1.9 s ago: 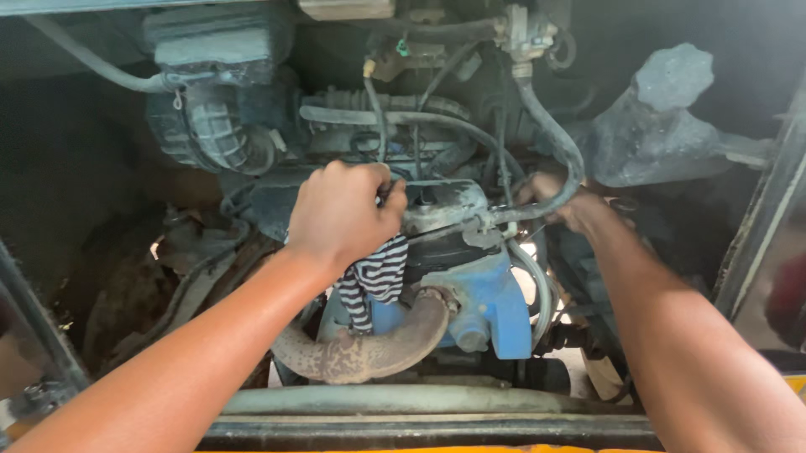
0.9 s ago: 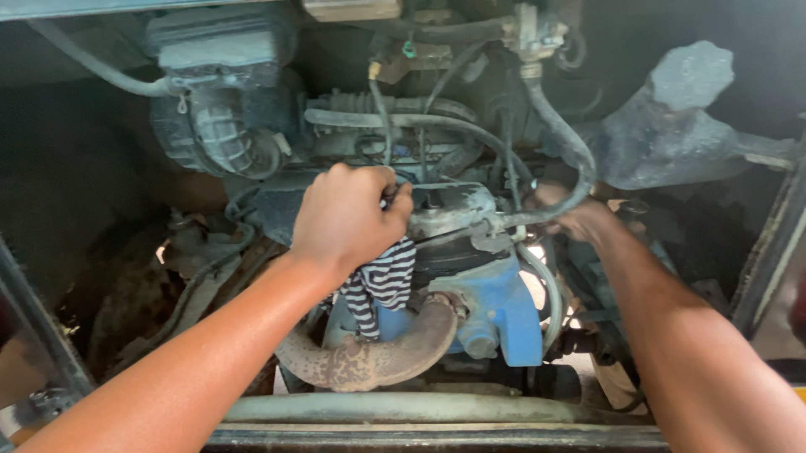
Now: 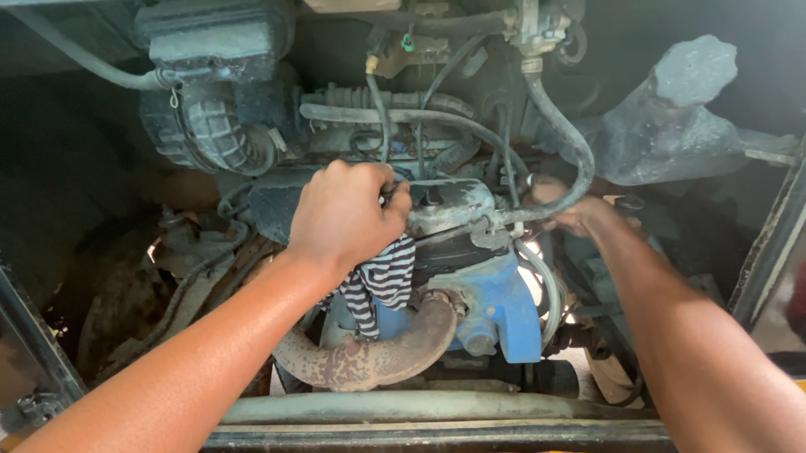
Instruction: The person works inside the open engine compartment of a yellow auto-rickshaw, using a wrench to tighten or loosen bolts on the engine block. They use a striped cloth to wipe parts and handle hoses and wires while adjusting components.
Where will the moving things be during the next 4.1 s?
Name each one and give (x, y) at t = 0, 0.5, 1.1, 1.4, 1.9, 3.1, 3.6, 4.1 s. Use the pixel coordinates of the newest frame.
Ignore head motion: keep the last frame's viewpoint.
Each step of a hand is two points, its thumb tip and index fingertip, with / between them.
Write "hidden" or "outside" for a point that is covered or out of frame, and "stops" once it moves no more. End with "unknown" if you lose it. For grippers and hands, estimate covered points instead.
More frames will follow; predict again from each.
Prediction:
right hand: (528, 203)/(520, 201) (521, 203)/(515, 196) (517, 183)/(525, 159) (496, 178)/(505, 162) (513, 146)/(496, 170) (500, 210)/(488, 192) (503, 208)/(488, 195) (507, 204)/(493, 188)

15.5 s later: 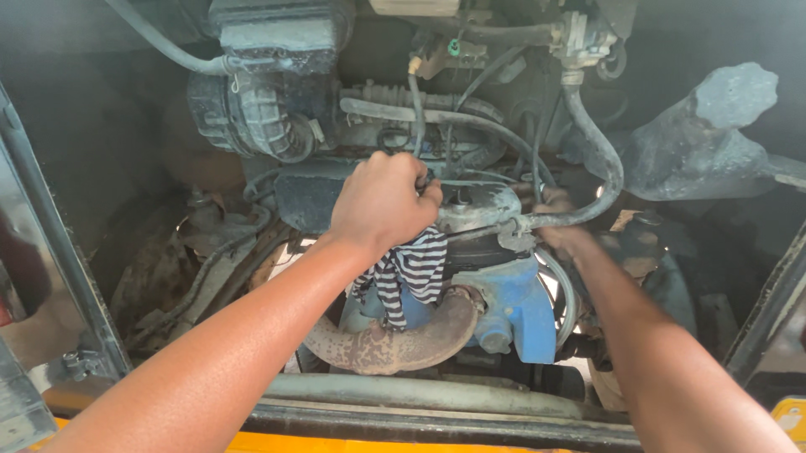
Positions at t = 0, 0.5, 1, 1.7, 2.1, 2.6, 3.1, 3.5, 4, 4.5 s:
right hand: (524, 220)/(510, 195) (526, 213)/(504, 200) (523, 214)/(508, 198) (525, 214)/(506, 196) (521, 212)/(506, 198) (522, 216)/(510, 203) (520, 209)/(510, 200) (519, 208)/(507, 195) (524, 205)/(508, 193) (532, 198)/(511, 195)

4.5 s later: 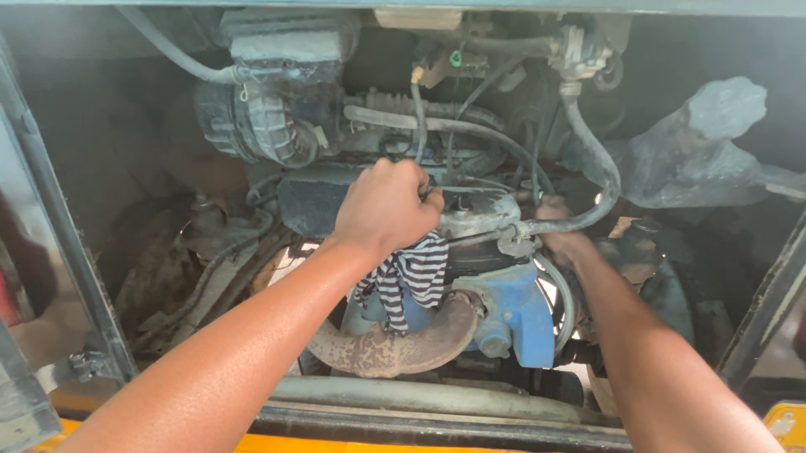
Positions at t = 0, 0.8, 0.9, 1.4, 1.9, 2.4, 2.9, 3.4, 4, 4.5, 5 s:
black-and-white striped cloth: (408, 274) (409, 277) (409, 278) (409, 277) (410, 278) (412, 279) (410, 272) (422, 286) (424, 285) (413, 280) (388, 256)
small steel wrench: hidden hidden hidden hidden hidden (585, 265) (603, 189) hidden hidden hidden hidden
left hand: (436, 195)/(421, 198) (436, 194)/(418, 200) (435, 196)/(417, 203) (436, 194)/(418, 204) (436, 196)/(420, 201) (435, 195)/(423, 200) (433, 230)/(412, 215) (436, 228)/(419, 217) (434, 222)/(423, 208) (426, 175)/(417, 178) (354, 185)/(365, 196)
right hand: (532, 203)/(511, 200) (529, 208)/(510, 203) (526, 217)/(508, 206) (529, 224)/(516, 216) (526, 202)/(522, 191) (600, 203)/(590, 209) (602, 190)/(615, 184) (541, 232)/(555, 216) (540, 228)/(549, 227) (543, 224)/(551, 225) (457, 172)/(475, 150)

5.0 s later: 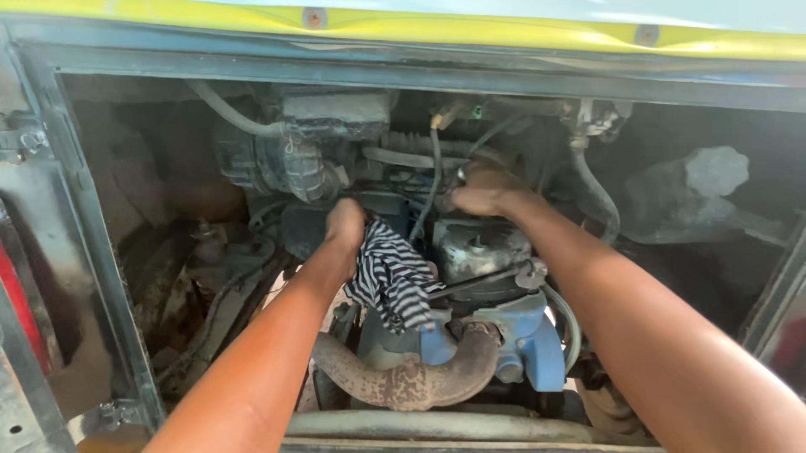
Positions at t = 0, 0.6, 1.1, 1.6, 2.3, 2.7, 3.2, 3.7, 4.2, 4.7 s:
black-and-white striped cloth: (390, 277) (401, 286) (403, 271) (408, 273) (357, 285) (399, 337) (384, 316) (328, 200) (360, 222) (389, 267)
small steel wrench: hidden hidden hidden hidden hidden hidden hidden (335, 296) (344, 292) (344, 224)
left hand: (358, 210)/(366, 219) (430, 240)/(420, 224) (430, 216)/(431, 224) (431, 220)/(432, 223) (340, 223)/(350, 232) (353, 261)/(377, 265) (320, 272)/(337, 260) (300, 267)/(332, 265) (336, 266)/(343, 266) (382, 198)/(381, 215)
right hand: (457, 199)/(471, 178) (498, 187)/(488, 184) (503, 184)/(502, 179) (518, 178)/(511, 178) (503, 175)/(495, 165) (374, 249)/(376, 249) (335, 287)/(345, 250) (376, 151)/(340, 155) (369, 170)/(379, 175) (395, 205)/(380, 206)

